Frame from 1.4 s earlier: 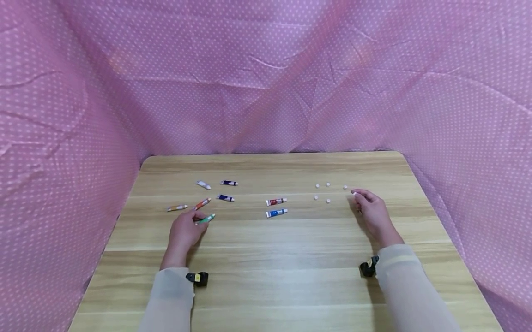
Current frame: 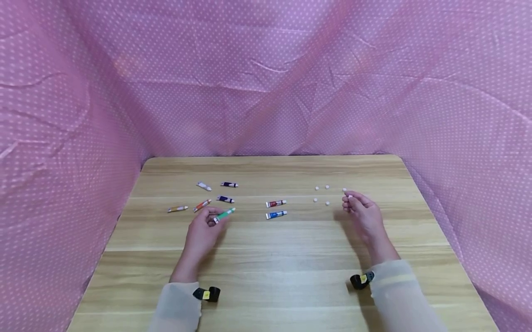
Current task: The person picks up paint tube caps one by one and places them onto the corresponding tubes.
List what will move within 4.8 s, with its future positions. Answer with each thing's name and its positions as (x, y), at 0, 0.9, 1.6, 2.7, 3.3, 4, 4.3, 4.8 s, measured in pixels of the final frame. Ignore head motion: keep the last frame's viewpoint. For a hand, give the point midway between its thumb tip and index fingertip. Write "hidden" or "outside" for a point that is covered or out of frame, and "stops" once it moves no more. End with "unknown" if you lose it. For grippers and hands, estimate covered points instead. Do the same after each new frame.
green paint tube: (224, 215) (251, 220) (260, 221) (268, 225) (273, 229) (273, 228) (273, 228) (275, 232)
small white cap: (350, 196) (316, 205) (291, 219) (282, 224) (288, 228) (286, 227) (286, 226) (288, 230)
left hand: (222, 215) (246, 220) (255, 219) (264, 224) (269, 228) (268, 227) (268, 228) (271, 232)
right hand: (342, 194) (310, 203) (286, 220) (278, 224) (285, 227) stops

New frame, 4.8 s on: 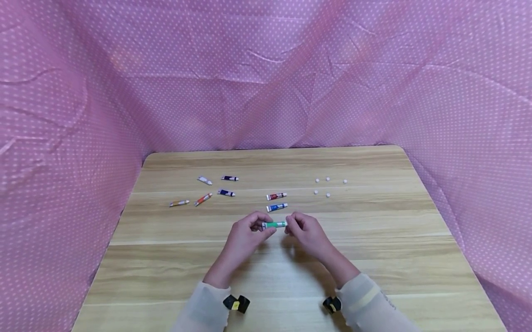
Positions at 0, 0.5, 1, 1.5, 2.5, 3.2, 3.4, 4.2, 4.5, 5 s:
small white cap: (327, 196) (327, 196) (327, 196) (327, 196) (327, 196) (327, 196) (327, 196) (328, 195) (332, 196) (338, 201)
left hand: (271, 225) (275, 227) (278, 225) (277, 223) (273, 221) (270, 221) (264, 217) (199, 203) (188, 203) (176, 200)
right hand: (282, 223) (287, 226) (291, 223) (311, 199) (332, 191) (323, 193) (322, 195) (325, 194) (328, 195) (334, 199)

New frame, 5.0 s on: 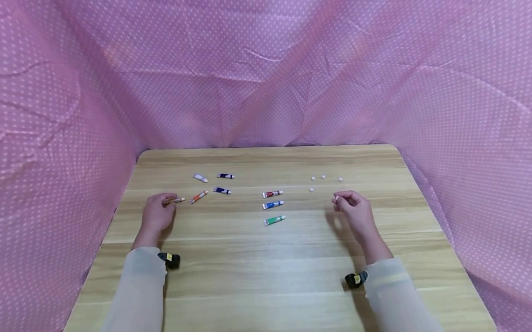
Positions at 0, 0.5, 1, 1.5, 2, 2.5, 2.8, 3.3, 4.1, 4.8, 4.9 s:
yellow ochre paint tube: (175, 201) (174, 202) (172, 203) (193, 206) (218, 204) (246, 213) (259, 215) (270, 219) (273, 221) stops
small white cap: (336, 198) (343, 197) (343, 201) (336, 202) (321, 205) (309, 208) (297, 213) (286, 216) (286, 219) stops
left hand: (172, 200) (173, 200) (173, 200) (191, 202) (216, 202) (244, 210) (256, 215) (265, 220) (270, 223) stops
right hand: (331, 196) (336, 195) (336, 200) (332, 202) (317, 205) (304, 208) (293, 213) (282, 216) (282, 219) (287, 216) (286, 217)

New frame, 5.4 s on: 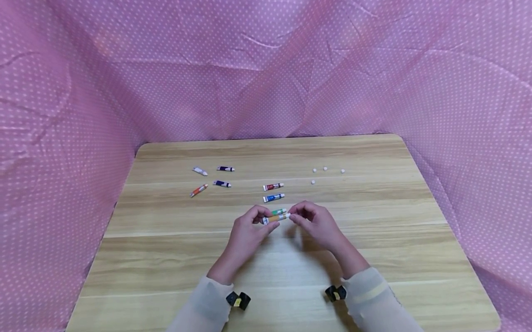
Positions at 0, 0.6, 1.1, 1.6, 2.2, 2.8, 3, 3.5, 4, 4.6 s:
yellow ochre paint tube: (275, 219) (274, 222) (276, 224) (279, 228) (277, 233) stops
small white cap: (288, 215) (287, 220) (288, 221) (290, 225) (288, 231) stops
left hand: (272, 219) (273, 223) (275, 223) (274, 231) (273, 234) (273, 234) (273, 234) (265, 235) (223, 209) (192, 196)
right hand: (285, 215) (283, 219) (285, 220) (290, 219) (310, 195) (312, 185) stops

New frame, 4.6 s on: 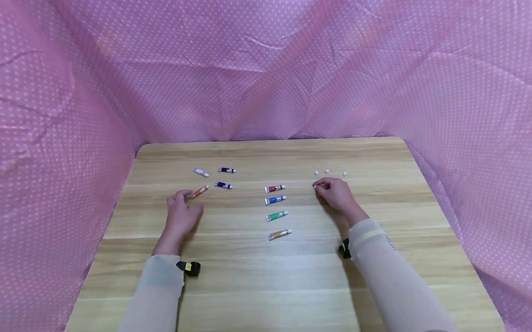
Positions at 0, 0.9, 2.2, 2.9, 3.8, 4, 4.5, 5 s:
orange paint tube: (199, 192) (201, 191) (205, 195) (227, 201) (260, 209) (264, 210) stops
small white cap: (316, 187) (320, 187) (329, 187) (315, 193) (281, 208) stops
left hand: (194, 197) (195, 190) (201, 196) (223, 201) (256, 208) (259, 209) stops
right hand: (311, 186) (315, 186) (323, 186) (310, 191) (278, 208) stops

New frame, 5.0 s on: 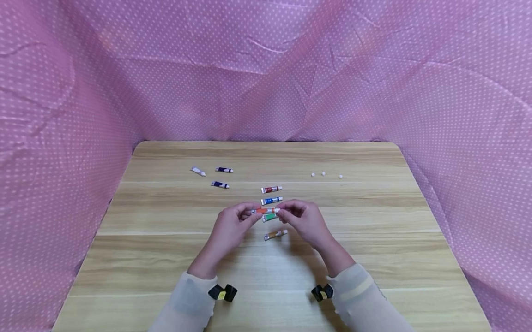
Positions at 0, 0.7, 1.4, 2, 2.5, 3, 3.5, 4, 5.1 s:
orange paint tube: (263, 211) (266, 212) (267, 212) (271, 214) (271, 215) (274, 218) (272, 224) (274, 245) (276, 247)
small white cap: (278, 210) (280, 211) (281, 210) (285, 212) (285, 213) (285, 215) (285, 221) (286, 242) (287, 244)
left hand: (258, 210) (261, 212) (262, 212) (266, 214) (266, 216) (270, 221) (267, 228) (269, 247) (271, 251)
right hand: (273, 210) (277, 213) (278, 209) (281, 211) (280, 214) (281, 214) (281, 214) (316, 183) (343, 170)

